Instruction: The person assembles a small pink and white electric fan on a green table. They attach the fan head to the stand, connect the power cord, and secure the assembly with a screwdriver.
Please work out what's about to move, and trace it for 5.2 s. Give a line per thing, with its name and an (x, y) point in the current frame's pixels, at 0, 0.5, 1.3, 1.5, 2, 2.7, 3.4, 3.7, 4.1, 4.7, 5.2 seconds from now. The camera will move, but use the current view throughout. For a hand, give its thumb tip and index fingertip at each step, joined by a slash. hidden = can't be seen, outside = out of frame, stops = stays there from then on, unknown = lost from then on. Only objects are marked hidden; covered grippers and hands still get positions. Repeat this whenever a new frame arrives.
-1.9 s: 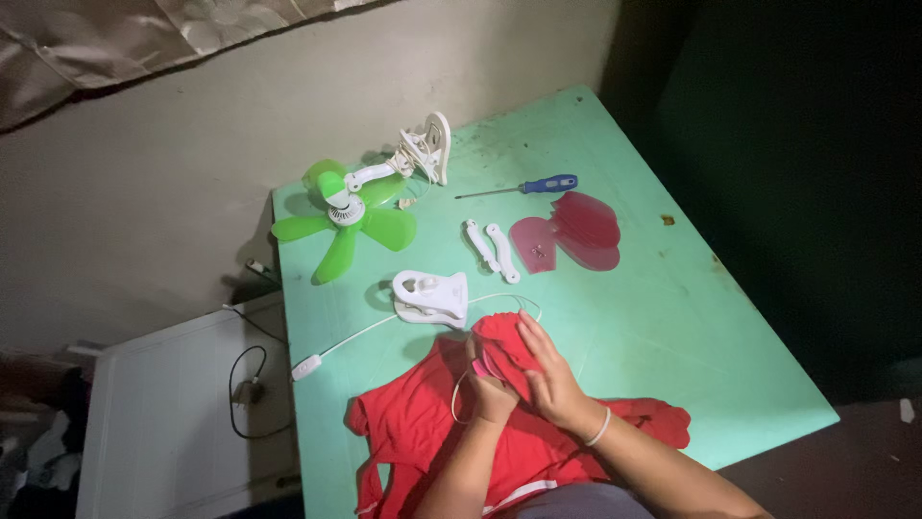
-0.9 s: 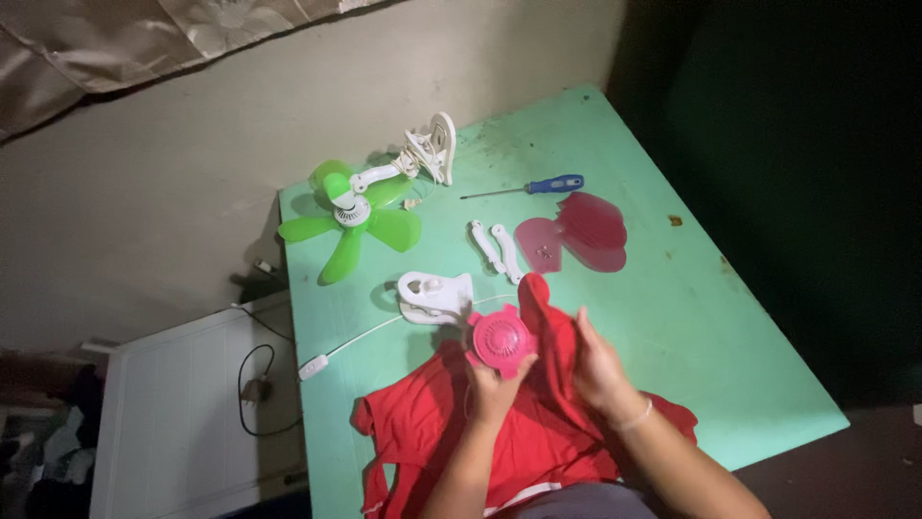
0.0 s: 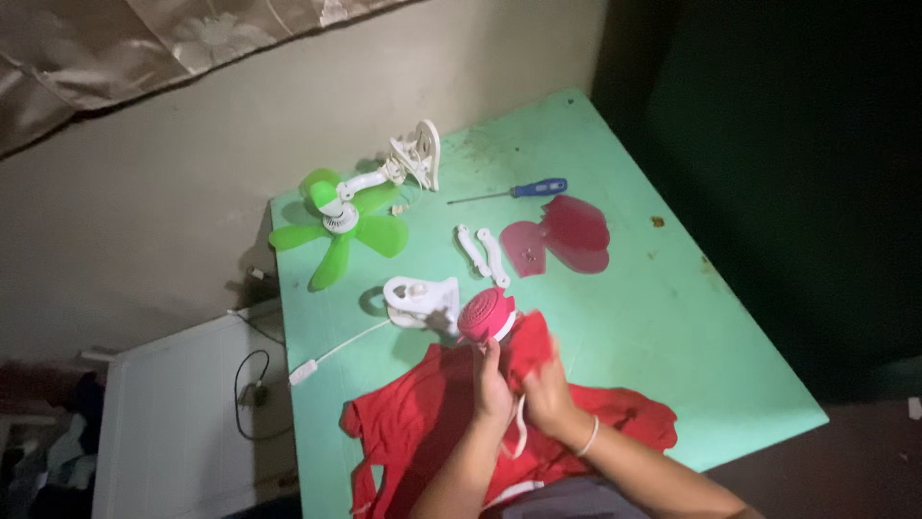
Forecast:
pink and white fan head with cord: (490, 320) (502, 307) (468, 303) (452, 288) (408, 292) (441, 294) (446, 292) (429, 299) (417, 312) (363, 308) (376, 262)
red cloth with white stripes: (504, 418) (506, 419) (511, 415) (511, 430) (532, 408) (534, 391) (509, 405) (534, 407) (527, 409) stops
left hand: (489, 339)/(496, 313) (483, 325)/(503, 303) (465, 321)/(483, 301) (446, 294)/(459, 273) (396, 300)/(427, 299) (435, 314)/(459, 290) (445, 312)/(461, 296) (425, 327)/(443, 300) (417, 337)/(442, 318) (357, 328)/(391, 311) (342, 261)/(392, 255)
right hand: (519, 370)/(506, 348) (527, 330)/(518, 319) (574, 325)/(559, 332) (524, 399)/(518, 389) (641, 316)/(645, 299) (606, 315)/(609, 291) (551, 354)/(542, 320) (674, 317)/(662, 307) (595, 330)/(589, 311) (475, 366)/(477, 354) (522, 348)/(510, 335)

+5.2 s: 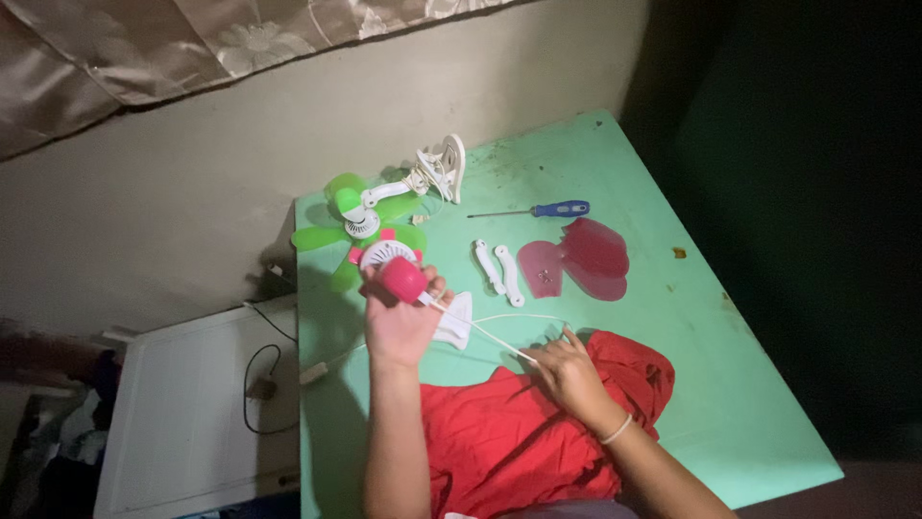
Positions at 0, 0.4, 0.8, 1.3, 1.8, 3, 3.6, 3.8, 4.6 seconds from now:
pink and white fan head with cord: (395, 271) (417, 284) (478, 294) (514, 288) (445, 316) (430, 319) (446, 334) (447, 332) (456, 309)
white curved plastic arm half: (488, 267) (488, 267) (488, 267) (488, 267) (488, 267) (480, 284) (517, 366) (545, 373) (508, 393)
left hand: (362, 269)/(412, 265) (417, 286)/(437, 276) (512, 322)/(501, 317) (480, 328)/(475, 294) (456, 326)/(459, 307) (436, 326)/(448, 313) (451, 345)/(470, 323) (454, 341)/(475, 322) (465, 321)/(478, 312)
right hand: (535, 367)/(523, 353) (530, 371)/(527, 329) (516, 337)/(510, 299) (548, 311)/(514, 300) (501, 324)/(489, 320) (523, 295)/(518, 282) (556, 376)/(544, 347) (560, 384)/(544, 358) (531, 397)/(530, 366)

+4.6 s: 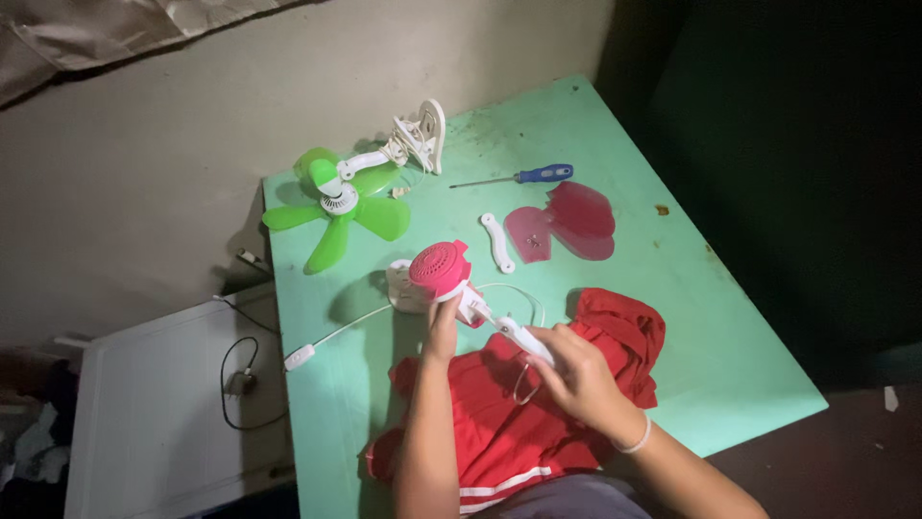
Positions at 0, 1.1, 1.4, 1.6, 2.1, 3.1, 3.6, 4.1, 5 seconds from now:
pink and white fan head with cord: (448, 281) (454, 289) (447, 291) (451, 289) (451, 289) (433, 292) (419, 291) stops
white curved plastic arm half: (527, 342) (502, 350) (504, 345) (510, 343) (513, 342) (483, 364) (451, 368) (452, 375) (459, 369)
left hand: (457, 292)/(470, 283) (465, 304)/(471, 294) (457, 303)/(468, 295) (458, 309)/(472, 295) (461, 310)/(469, 293) (449, 339)/(463, 307) (423, 331)/(441, 278) (417, 345)/(440, 285) (423, 338)/(437, 282)
right hand: (532, 358)/(530, 328) (518, 375)/(509, 348) (517, 374)/(514, 350) (521, 372)/(515, 345) (525, 371)/(520, 343) (544, 361)/(531, 363) (510, 385)/(493, 374) (518, 419)/(498, 406) (499, 439)/(478, 415)

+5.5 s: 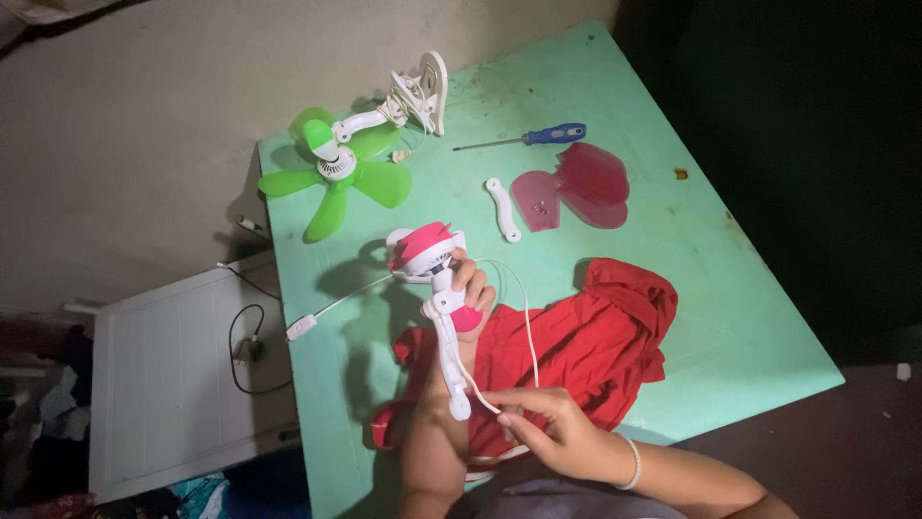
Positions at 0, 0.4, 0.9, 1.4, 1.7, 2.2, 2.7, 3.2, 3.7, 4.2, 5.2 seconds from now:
pink and white fan head with cord: (436, 268) (453, 266) (463, 271) (463, 272) (464, 268) (460, 272) (462, 270) (430, 261) (464, 266) (400, 280) (405, 276)
red cloth with white stripes: (532, 371) (532, 371) (532, 371) (532, 371) (532, 371) (532, 371) (532, 371) (526, 379) (517, 383) (523, 382) (527, 393)
white curved plastic arm half: (448, 358) (452, 357) (475, 370) (477, 366) (480, 361) (478, 367) (466, 364) (498, 329) (476, 344) (453, 358) (456, 362)
white curved plastic arm half: (503, 209) (503, 209) (503, 209) (503, 209) (503, 209) (503, 209) (503, 209) (503, 209) (503, 209) (503, 209) (485, 316)
left hand: (427, 311)/(457, 255) (437, 304)/(473, 254) (446, 313)/(478, 259) (458, 314)/(484, 259) (467, 310)/(485, 258) (456, 321)/(485, 262) (447, 313)/(484, 264) (461, 297)/(459, 264) (458, 280)/(476, 260) (422, 334)/(425, 269) (422, 319)/(433, 265)
right hand: (501, 418)/(484, 396) (502, 412)/(483, 395) (501, 396)/(487, 381) (506, 397)/(494, 386) (505, 385)/(498, 381) (509, 384)/(494, 374) (501, 400)/(490, 376) (614, 286)/(624, 274) (523, 369)/(496, 339) (629, 295)/(614, 267) (512, 346)/(487, 321)

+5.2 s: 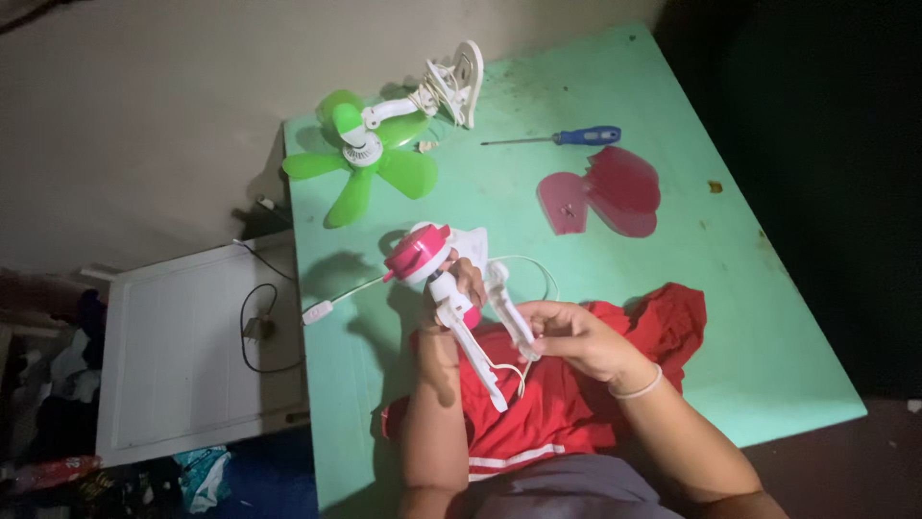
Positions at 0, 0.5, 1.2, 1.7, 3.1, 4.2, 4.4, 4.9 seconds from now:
pink and white fan head with cord: (429, 267) (432, 259) (445, 271) (448, 272) (452, 274) stops
white curved plastic arm half: (475, 356) (476, 346) (493, 361) (496, 369) (502, 364) (503, 366) stops
white curved plastic arm half: (511, 313) (495, 333) (516, 332) (523, 329) (518, 326) (515, 350) stops
left hand: (444, 311)/(458, 257) (436, 293)/(455, 248) (462, 318)/(471, 260) (448, 274)/(477, 264) (477, 328)/(478, 266) (484, 341)/(491, 298) (481, 342)/(490, 293) (477, 348)/(484, 272)
right hand: (534, 344)/(510, 317) (516, 366)/(493, 341) (536, 378)/(519, 339) (537, 363)/(525, 351) (523, 353)/(512, 320) (532, 383)/(509, 340) stops

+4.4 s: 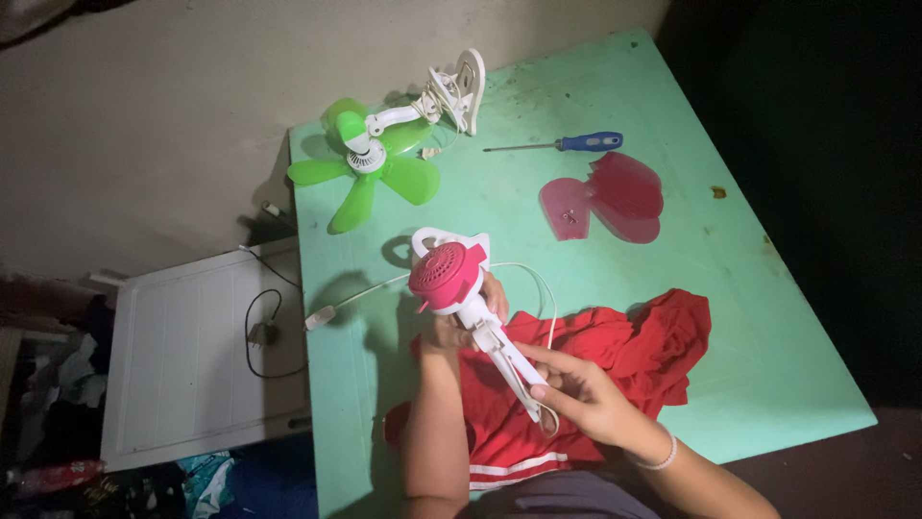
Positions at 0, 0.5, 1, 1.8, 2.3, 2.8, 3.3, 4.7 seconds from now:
pink and white fan head with cord: (452, 285) (454, 286) (453, 284) (451, 277) (447, 255) (451, 162) (444, 161) (433, 180)
white curved plastic arm half: (507, 372) (508, 375) (505, 373) (507, 347) (509, 321) (509, 271) (507, 283) (509, 234)
white curved plastic arm half: (517, 356) (520, 360) (518, 359) (520, 337) (522, 312) (524, 259) (524, 274) (525, 234)
left hand: (483, 347)/(493, 298) (479, 353)/(487, 277) (484, 350)/(486, 277) (486, 335)/(494, 303) (488, 312)/(494, 282) (477, 241)/(497, 175) (469, 246)/(488, 149) (463, 206)/(454, 170)
right hand: (534, 390)/(512, 348) (533, 390)/(510, 347) (531, 391)/(510, 346) (528, 378)/(537, 359) (538, 344)/(535, 322) (538, 294)/(532, 262) (537, 328)/(521, 307) (529, 297)/(562, 231)

